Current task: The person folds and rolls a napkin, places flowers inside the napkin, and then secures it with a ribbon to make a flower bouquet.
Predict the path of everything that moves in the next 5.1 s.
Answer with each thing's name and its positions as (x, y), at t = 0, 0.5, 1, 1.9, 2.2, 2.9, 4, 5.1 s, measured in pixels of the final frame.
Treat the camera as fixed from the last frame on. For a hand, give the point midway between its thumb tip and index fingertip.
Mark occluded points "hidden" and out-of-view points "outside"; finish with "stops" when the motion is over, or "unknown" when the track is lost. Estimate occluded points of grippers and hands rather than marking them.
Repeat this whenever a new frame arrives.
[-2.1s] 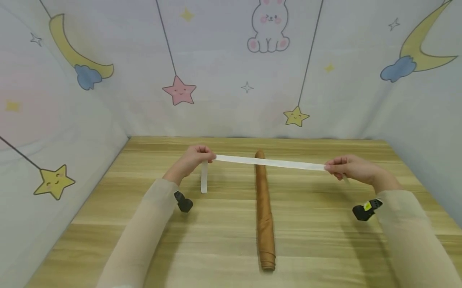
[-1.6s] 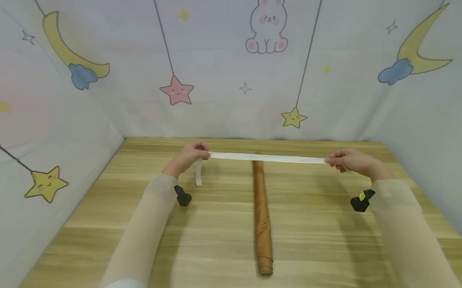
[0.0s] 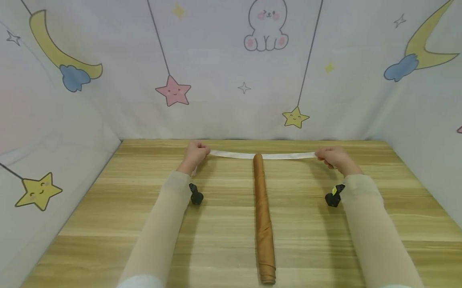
white ribbon: (265, 157) (265, 161) (265, 164) (267, 171) (268, 173) (270, 181) (271, 192) (272, 198)
left hand: (203, 152) (201, 155) (201, 159) (199, 167) (199, 169) (197, 177) (196, 188) (196, 194)
right hand: (309, 155) (311, 165) (313, 168) (313, 170) (315, 173) (318, 181) (324, 193) (326, 199)

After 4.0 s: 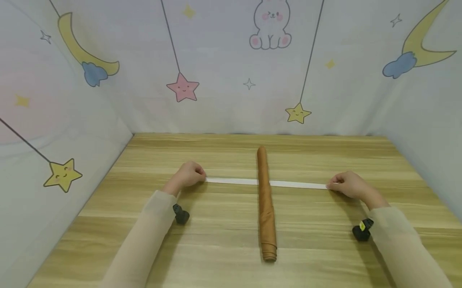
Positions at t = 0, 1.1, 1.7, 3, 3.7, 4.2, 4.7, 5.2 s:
left hand: (202, 177) (202, 182) (203, 181) (236, 169) (249, 178) (254, 178) (260, 177) (266, 176)
right hand: (322, 185) (324, 191) (327, 190) (298, 172) (285, 172) (278, 172) (272, 171) (268, 170)

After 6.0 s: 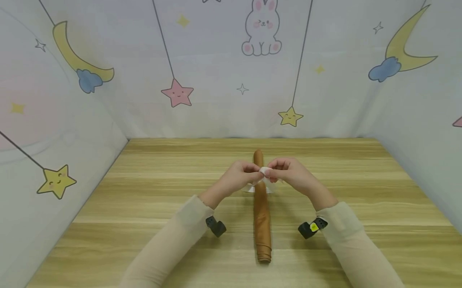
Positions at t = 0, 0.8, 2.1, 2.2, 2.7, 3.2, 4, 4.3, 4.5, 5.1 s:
white ribbon: (264, 173) (265, 167) (266, 169) (266, 169) (268, 167) (269, 168) (268, 165) (268, 171) (269, 181) (269, 178)
left hand: (260, 174) (258, 168) (260, 167) (259, 166) (255, 167) (253, 168) (255, 166) (258, 167) (259, 171) (260, 173)
right hand: (261, 173) (261, 176) (263, 169) (263, 169) (267, 166) stops

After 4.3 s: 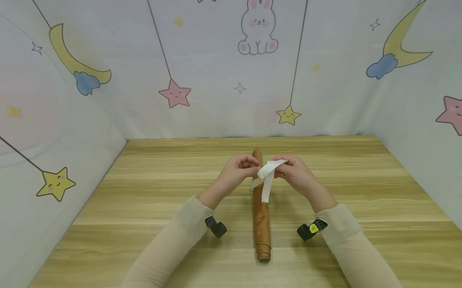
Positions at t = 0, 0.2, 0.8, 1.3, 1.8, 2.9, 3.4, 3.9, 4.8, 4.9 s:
white ribbon: (266, 170) (267, 181) (267, 177) (265, 177) (264, 177) (266, 175) stops
left hand: (255, 167) (257, 170) (258, 172) (256, 168) (257, 169) (258, 171) (258, 173) (256, 175) stops
right hand: (267, 165) (267, 164) (266, 165) (264, 168) (260, 172) stops

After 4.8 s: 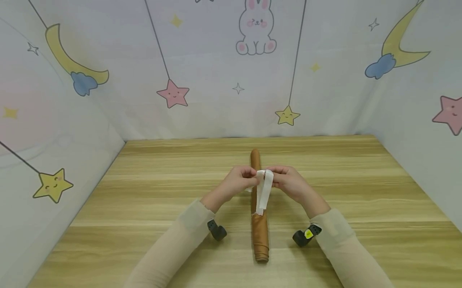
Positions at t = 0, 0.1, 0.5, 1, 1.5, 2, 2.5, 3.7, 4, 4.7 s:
left hand: (255, 179) (255, 179) (255, 180) (253, 179) (253, 176) (253, 172) (253, 170) (250, 173) (249, 173) (238, 170)
right hand: (260, 174) (260, 174) (260, 174) (260, 174) (261, 176) (261, 177) (262, 176) (265, 174) (269, 172) (275, 173)

